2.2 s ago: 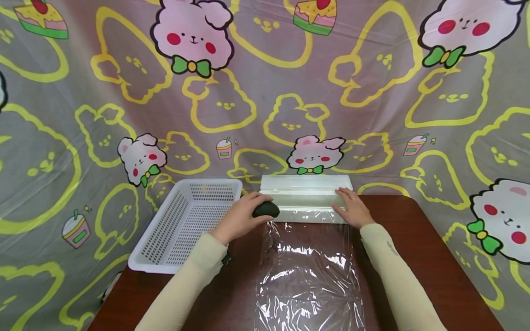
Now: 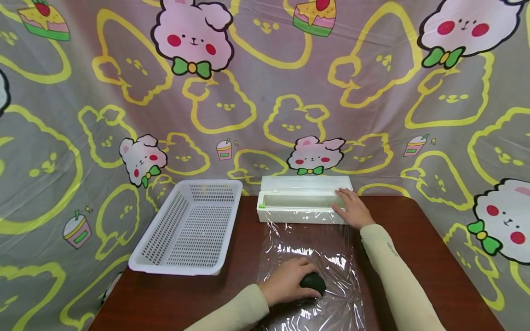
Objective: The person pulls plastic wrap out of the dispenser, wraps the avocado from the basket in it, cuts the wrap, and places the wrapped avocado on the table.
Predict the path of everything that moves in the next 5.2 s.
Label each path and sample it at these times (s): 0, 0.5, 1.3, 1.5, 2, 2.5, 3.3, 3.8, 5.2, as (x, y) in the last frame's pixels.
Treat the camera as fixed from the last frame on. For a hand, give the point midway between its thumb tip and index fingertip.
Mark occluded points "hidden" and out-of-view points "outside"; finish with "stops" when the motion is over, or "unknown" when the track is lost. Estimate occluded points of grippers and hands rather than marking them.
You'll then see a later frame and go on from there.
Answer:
clear plastic wrap sheet: (325, 267) (325, 267) (325, 267) (325, 267) (325, 267) (325, 267) (325, 267) (308, 267) (304, 264)
left hand: (320, 287) (318, 288) (317, 287) (317, 285) (314, 281) (286, 279) (264, 324) (263, 326) (264, 292)
right hand: (335, 199) (335, 199) (335, 199) (335, 199) (336, 198) (337, 214) (352, 319) outside (353, 292)

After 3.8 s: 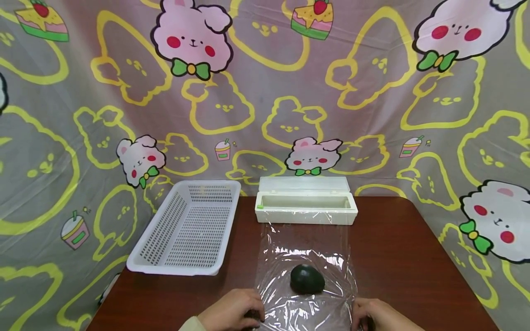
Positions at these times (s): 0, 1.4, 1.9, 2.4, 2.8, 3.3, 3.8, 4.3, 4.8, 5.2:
dark green avocado: (307, 280) (307, 280) (307, 280) (307, 280) (307, 280) (307, 280) (306, 265) stops
clear plastic wrap sheet: (307, 263) (305, 259) (305, 254) (305, 250) (306, 248) (305, 244) (304, 242) stops
left hand: (261, 325) (263, 292) (264, 277) (265, 257) (267, 246) (265, 247) (267, 248) (263, 248) (297, 268) (301, 267)
right hand: outside (351, 291) (346, 277) (344, 259) (339, 249) (336, 256) (314, 263) (306, 265) stops

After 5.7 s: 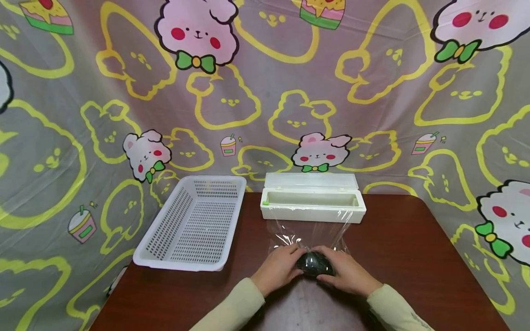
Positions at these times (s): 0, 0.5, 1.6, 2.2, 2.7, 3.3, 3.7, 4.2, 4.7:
dark green avocado: (315, 264) (314, 262) (315, 256) (314, 254) (314, 251) (314, 249) stops
clear plastic wrap sheet: (310, 240) (310, 239) (310, 236) (310, 235) (311, 234) (311, 232) stops
left hand: (306, 262) (307, 262) (308, 257) (308, 255) (309, 252) (309, 248) stops
right hand: (314, 265) (313, 264) (315, 257) (314, 256) (315, 252) (314, 251) stops

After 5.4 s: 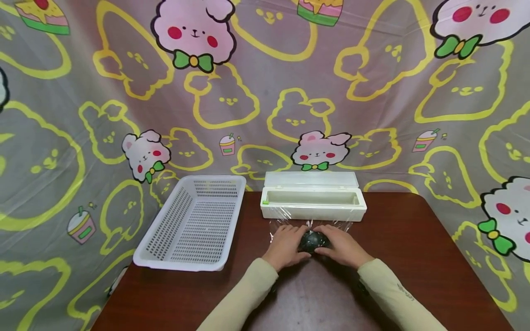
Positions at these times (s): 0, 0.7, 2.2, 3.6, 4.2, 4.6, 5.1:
dark green avocado: (314, 242) (314, 239) (313, 234) (311, 231) stops
left hand: (309, 241) (310, 239) (310, 234) (307, 230) stops

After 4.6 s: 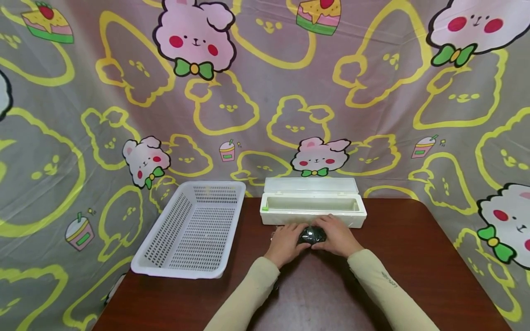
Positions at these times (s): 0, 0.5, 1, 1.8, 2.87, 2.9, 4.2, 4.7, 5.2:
clear plastic wrap sheet: (311, 226) (309, 226) (297, 237) (293, 238) (293, 239) (293, 239) (292, 242) stops
left hand: (309, 235) (306, 234) (292, 228) (268, 206) (271, 206) (271, 206) (272, 211) stops

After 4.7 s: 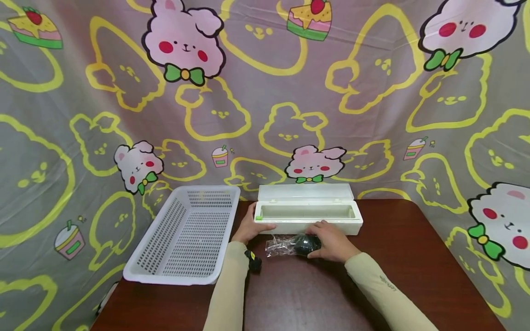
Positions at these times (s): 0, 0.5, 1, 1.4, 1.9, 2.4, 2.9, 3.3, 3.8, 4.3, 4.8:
right hand: (306, 246) (305, 247) (305, 246) (301, 240) (284, 220) (269, 220) (266, 221) (266, 222) (266, 223) (270, 222) (271, 222)

